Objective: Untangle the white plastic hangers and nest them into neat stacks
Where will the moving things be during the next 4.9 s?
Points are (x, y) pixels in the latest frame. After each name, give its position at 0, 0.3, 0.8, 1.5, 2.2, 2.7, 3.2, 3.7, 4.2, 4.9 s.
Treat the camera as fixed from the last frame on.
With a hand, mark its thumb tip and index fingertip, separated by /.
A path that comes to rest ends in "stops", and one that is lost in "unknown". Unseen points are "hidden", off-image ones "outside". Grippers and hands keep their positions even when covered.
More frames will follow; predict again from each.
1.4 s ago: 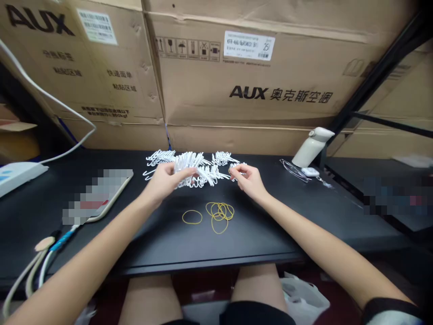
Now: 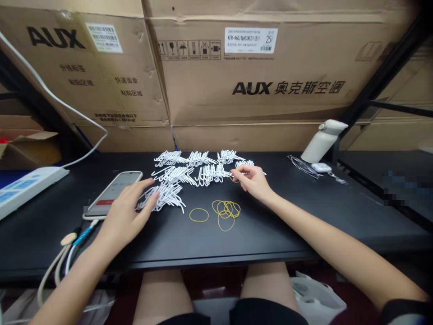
yellow rubber band: (199, 215) (199, 215) (199, 215) (199, 215) (199, 215) (220, 200) (217, 195) (218, 204) hidden hidden
yellow rubber band: (234, 178) (234, 178) (234, 178) (234, 178) (229, 186) (232, 200) hidden hidden hidden hidden
left hand: (159, 196)/(157, 182) (174, 213)/(173, 190) (168, 217)/(167, 191) (168, 206)/(168, 198) (194, 220)/(201, 221) (223, 200)/(228, 191) (219, 196)/(220, 185) (219, 202)/(221, 191) (225, 209)/(228, 201) (230, 207)/(228, 208)
right hand: (233, 172)/(236, 179) (232, 172)/(235, 179) (232, 172)/(234, 179) (232, 171)/(233, 179) (227, 182)/(228, 186) (232, 200)/(230, 201) (224, 219)/(224, 214) (231, 211)/(234, 212) (239, 206)/(239, 206) (237, 195)/(238, 195)

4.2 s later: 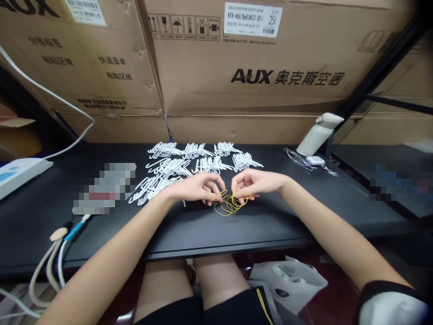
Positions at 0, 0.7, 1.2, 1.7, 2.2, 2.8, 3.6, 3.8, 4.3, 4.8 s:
bunch of yellow rubber bands: (230, 204) (228, 202) (229, 201) (232, 200) (223, 194) (215, 181) (210, 181) stops
left hand: (224, 201)/(225, 193) (228, 200)/(226, 200) (223, 202)/(229, 197) (226, 188)/(226, 175) (227, 178)/(227, 171) (221, 175)/(221, 163) (218, 173)/(218, 163) (219, 174)/(219, 164) (218, 174)/(219, 165) (222, 169)/(221, 165)
right hand: (238, 198)/(237, 198) (235, 187)/(236, 187) (235, 184)/(236, 184) (237, 194)/(234, 194) (228, 189)/(227, 185) (228, 175)/(231, 174) (226, 205)/(228, 205) (224, 208)/(222, 202) (224, 206)/(225, 204) (226, 192)/(224, 190)

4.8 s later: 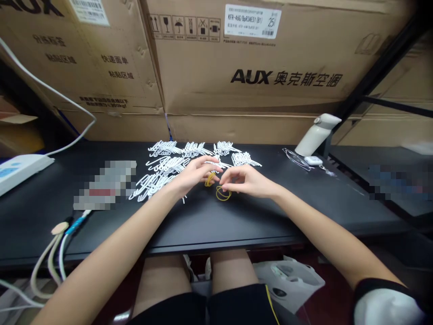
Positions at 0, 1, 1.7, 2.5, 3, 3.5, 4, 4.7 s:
bundle of white plastic hangers: (152, 185) (152, 185) (152, 185) (152, 185) (152, 185) (152, 185) (163, 190) (164, 191)
bunch of yellow rubber bands: (210, 181) (218, 185) (218, 182) (270, 183) (271, 178) stops
left hand: (221, 167)/(220, 164) (221, 178)/(225, 160) (219, 176)/(224, 159) (221, 168)/(221, 163) (225, 172)/(225, 166) (163, 184)/(166, 175) (166, 196)/(171, 181) (169, 199)/(164, 193)
right hand: (224, 189)/(222, 188) (223, 179)/(240, 172) (221, 182)/(228, 173) (269, 179)/(271, 177) (274, 174)/(277, 173) (228, 190)/(227, 188) (179, 193)/(182, 196) (191, 193)/(188, 193)

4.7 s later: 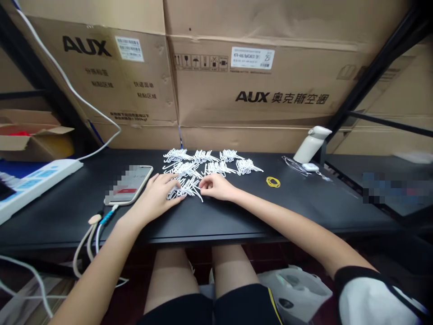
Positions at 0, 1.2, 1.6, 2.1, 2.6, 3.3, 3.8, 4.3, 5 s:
bundle of white plastic hangers: (183, 188) (174, 179) stops
small stack of white hangers: hidden (205, 188) (208, 186) (206, 177) (209, 174) (216, 177) (217, 175) (199, 154) (199, 157)
left hand: (184, 197)/(180, 192) (211, 184)/(209, 179) (211, 183)/(211, 175) (211, 180)/(211, 171) (216, 175)/(215, 170) (219, 176)/(218, 171) (221, 175)/(220, 166) (204, 153)/(205, 151) (204, 154)/(204, 153)
right hand: (203, 192)/(200, 193) (214, 191)/(215, 193) (215, 188)/(218, 190) (228, 172)/(230, 173) (232, 170)/(234, 171) (226, 177)/(227, 179) (224, 176)/(227, 179) (221, 172)/(220, 178) (225, 192)/(228, 194)

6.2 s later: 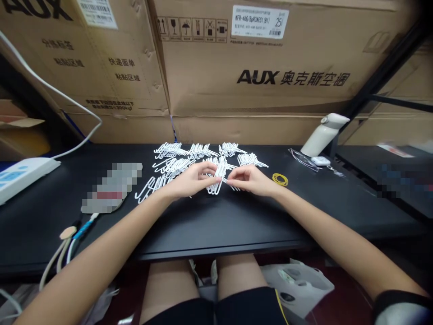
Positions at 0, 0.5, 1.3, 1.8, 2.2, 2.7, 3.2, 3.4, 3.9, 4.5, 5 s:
bundle of white plastic hangers: (156, 186) (156, 186) (156, 186) (156, 186) (156, 186) (156, 186) (160, 195) (168, 194) (180, 199) (187, 202) (187, 202)
small stack of white hangers: (217, 178) (217, 177) (218, 176) (217, 176) (216, 177) (195, 153) (188, 149) (190, 149) (193, 156) (181, 147) (190, 150)
white plastic hanger: hidden hidden hidden hidden hidden hidden hidden hidden hidden (213, 187) (223, 189)
tangled pair of white hangers: hidden hidden hidden hidden hidden hidden hidden hidden hidden (205, 196) (218, 200)
left hand: (223, 181)/(221, 174) (221, 178)/(219, 170) (222, 175)/(221, 169) (221, 174)/(222, 169) (224, 179)/(223, 168) (203, 147)/(204, 146) (194, 143)/(197, 141) (195, 144)/(199, 143) (200, 149)/(201, 150) (185, 137)/(187, 140) (194, 142)/(197, 143)
right hand: (228, 184)/(229, 187) (230, 182)/(232, 184) (228, 180)/(231, 182) (226, 179)/(226, 181) (225, 182)/(226, 184) (230, 167)/(229, 174) (183, 192)/(183, 195) (193, 190)/(195, 194) (202, 181)/(206, 186) (222, 174)/(226, 179) (235, 188)/(235, 191)

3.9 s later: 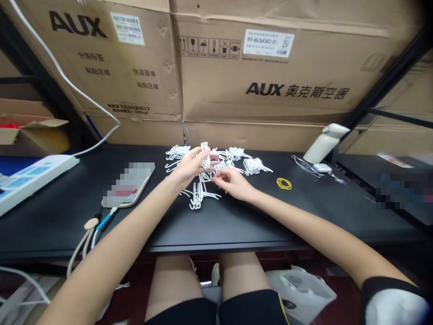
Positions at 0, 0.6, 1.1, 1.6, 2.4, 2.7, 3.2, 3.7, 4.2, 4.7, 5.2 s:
small stack of white hangers: (206, 157) (196, 148) (203, 152) (217, 162) (227, 172) (227, 173) (226, 174) (227, 171) (227, 173) (230, 176) (229, 177)
white plastic hanger: hidden (223, 187) (231, 189) (260, 183) hidden hidden hidden hidden hidden hidden hidden
tangled pair of white hangers: hidden (221, 191) (233, 196) stops
left hand: (213, 150)/(213, 152) (200, 140)/(201, 143) (209, 144)/(209, 146) (225, 160)/(227, 159) (234, 176)/(235, 168) (235, 176)/(234, 168) (235, 173)/(233, 168) (232, 171)/(231, 165) (235, 173)/(234, 168) (238, 178)/(237, 170) (241, 179)/(241, 165)
right hand: (213, 181)/(216, 185) (232, 175)/(234, 179) (243, 189)/(242, 192) (270, 186)/(273, 187) (240, 179)/(238, 182) (238, 179)/(233, 184) (239, 177)/(234, 185) (240, 177)/(238, 185) (239, 178)/(236, 183) (237, 178)/(233, 186) (235, 181)/(234, 187)

